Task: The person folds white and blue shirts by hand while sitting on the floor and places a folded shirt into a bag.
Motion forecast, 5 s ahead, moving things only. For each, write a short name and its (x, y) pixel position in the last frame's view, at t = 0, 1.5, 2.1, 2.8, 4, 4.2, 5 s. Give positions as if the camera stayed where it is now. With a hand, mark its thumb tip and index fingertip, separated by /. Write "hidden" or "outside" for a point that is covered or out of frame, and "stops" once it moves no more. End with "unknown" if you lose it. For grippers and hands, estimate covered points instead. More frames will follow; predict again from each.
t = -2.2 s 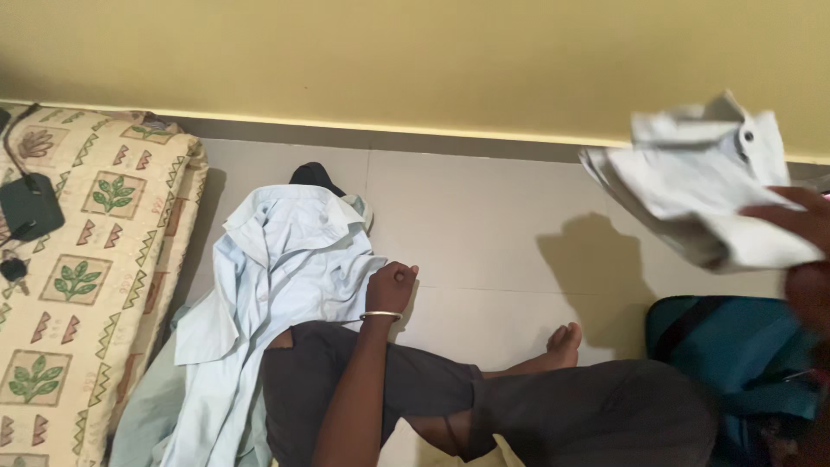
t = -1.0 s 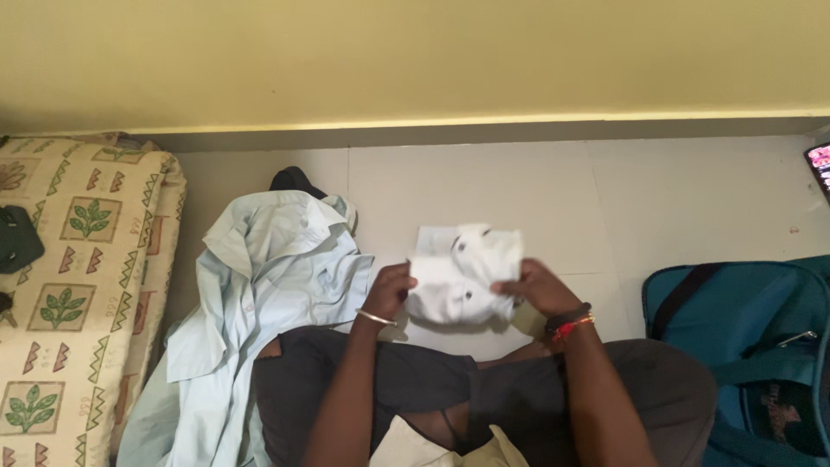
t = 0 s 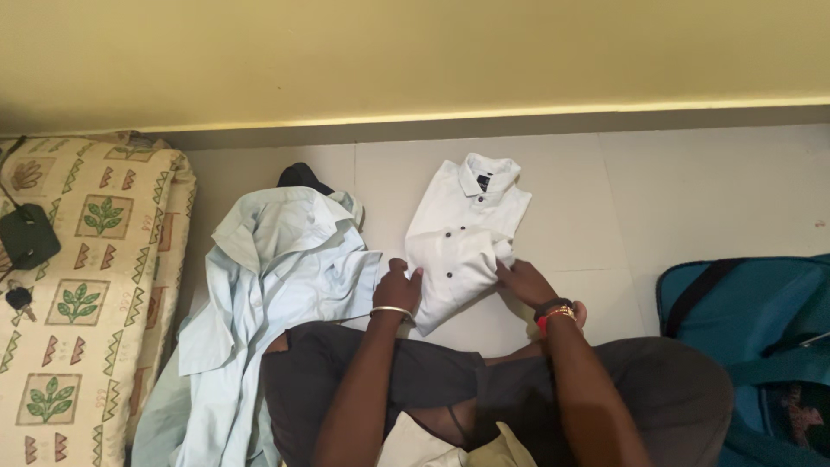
left hand: (421, 267)/(402, 265) (434, 296)/(421, 293) (430, 283)/(408, 294) (431, 274)/(430, 301) (431, 304)/(419, 267) (447, 293)/(438, 260) (462, 309)/(453, 267)
right hand: (498, 259)/(505, 269) (476, 309)/(495, 305) (480, 275)/(488, 278) (481, 301)/(496, 299) (492, 296)/(513, 282) (484, 272)/(509, 257) (484, 270)/(486, 268)

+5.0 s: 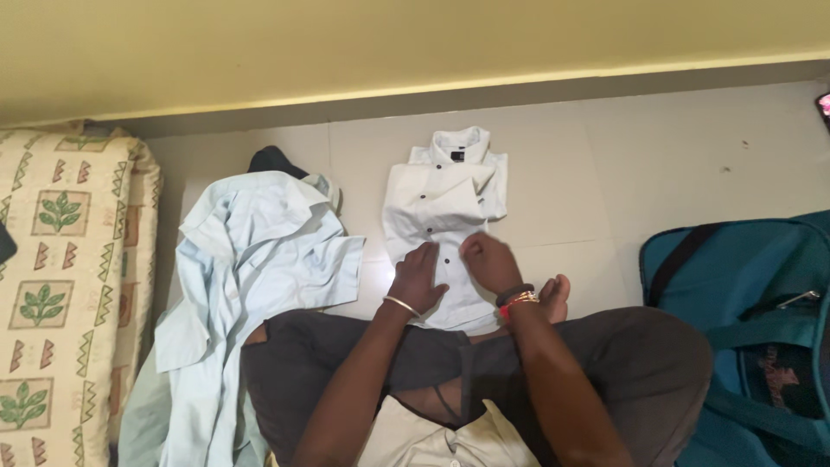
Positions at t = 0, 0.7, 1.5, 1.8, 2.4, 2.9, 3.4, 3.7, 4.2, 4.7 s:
left hand: (446, 289)/(434, 247) (442, 277)/(436, 275) (440, 269)/(436, 271) (438, 267)/(436, 267) (431, 264)/(435, 264) (428, 264)/(435, 261) (430, 265)/(437, 261) (433, 272)/(436, 259) (442, 295)/(434, 275) (444, 302)/(437, 289)
right hand: (466, 249)/(468, 246) (445, 269)/(452, 266) (445, 266)/(448, 266) (448, 263)/(450, 264) (438, 276)/(444, 264) (443, 267)/(446, 265) (450, 272)/(449, 265) (461, 290)/(467, 286) (447, 272)/(444, 245) (443, 292)/(445, 260)

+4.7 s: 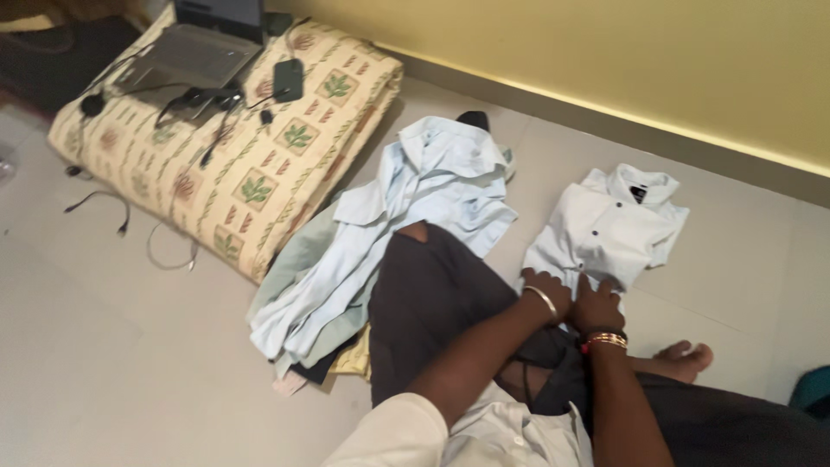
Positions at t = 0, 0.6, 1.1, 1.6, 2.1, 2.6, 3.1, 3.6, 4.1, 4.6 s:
left hand: (565, 306)/(561, 294) (561, 338)/(555, 320) (568, 307)/(558, 304) (565, 277)/(559, 280) (565, 280)/(560, 279) (563, 280)/(559, 278) (563, 276)/(560, 278) (562, 273)/(558, 277) (566, 270)/(561, 278) (564, 261)/(561, 263)
right hand: (566, 299)/(582, 274) (554, 313)/(571, 289) (586, 284)/(584, 284) (585, 294)/(584, 287) (573, 285)/(573, 281) (571, 281)/(574, 284) (579, 286)/(572, 284) (577, 284)/(569, 280) (573, 285)/(567, 283) (560, 316)/(568, 313)

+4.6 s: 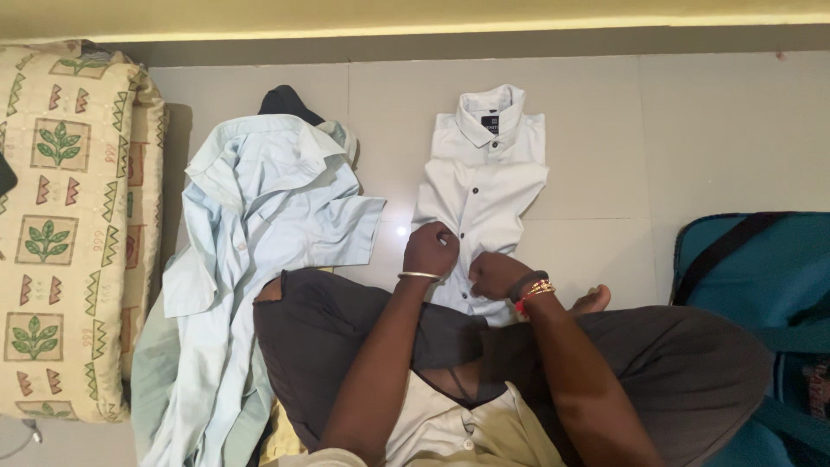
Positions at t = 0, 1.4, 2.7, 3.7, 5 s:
white shirt with dark buttons: (477, 204) (485, 205) (474, 246) (459, 252) (472, 245)
left hand: (452, 236)/(450, 236) (523, 154)/(503, 116) (480, 240)/(490, 235) (452, 201)/(459, 196) (415, 178)/(399, 145)
right hand: (471, 291)/(478, 281) (452, 297)/(457, 288) (493, 187)/(507, 181) (471, 208)/(487, 194) (574, 229)/(578, 178)

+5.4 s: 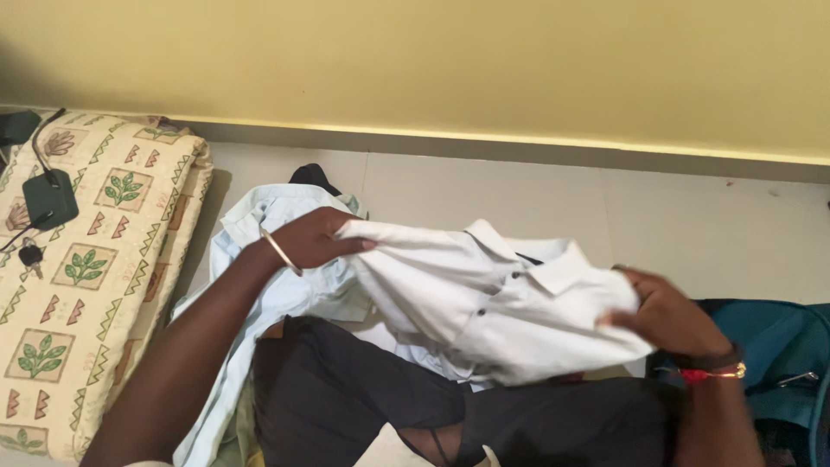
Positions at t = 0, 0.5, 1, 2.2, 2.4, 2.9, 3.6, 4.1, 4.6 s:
white shirt with dark buttons: (493, 305) (457, 251) (452, 260) (447, 260) (451, 258) stops
left hand: (375, 255)/(362, 249) (394, 197)/(371, 162) (410, 276)/(396, 263) (385, 242)/(362, 226) (431, 278)/(431, 260) (444, 302)/(439, 285) (445, 296)/(444, 297) stops
right hand: (602, 315)/(596, 290) (562, 243)/(591, 217) (499, 291)/(510, 281) (532, 255)/(555, 243) (471, 271)/(476, 263) (456, 288)/(457, 288) (452, 294)/(457, 292) stops

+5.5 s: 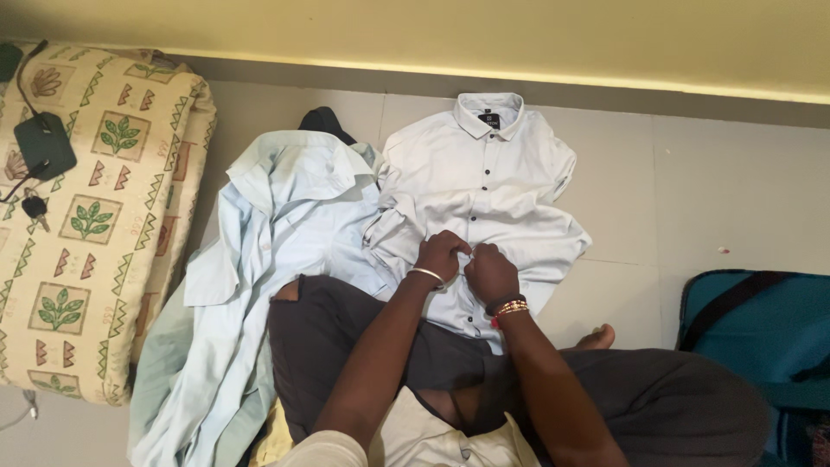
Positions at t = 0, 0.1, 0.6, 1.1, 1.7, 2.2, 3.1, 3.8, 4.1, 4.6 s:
left hand: (452, 251)/(468, 254) (453, 251)/(468, 254) (461, 260)/(463, 235) (464, 305)/(454, 299) (471, 255)/(469, 258) (468, 258)/(463, 260) (466, 253)/(466, 250) (473, 255)/(475, 244) (475, 251)/(477, 242) (468, 261)/(471, 251)
right hand: (473, 263)/(478, 256) (473, 264)/(479, 256) (471, 281)/(477, 279) (480, 276)/(490, 262) (483, 255)/(485, 251) (472, 260)/(479, 259) (473, 261)/(473, 256) (487, 243)/(481, 251) (490, 241)/(479, 244) (487, 239)/(486, 239)

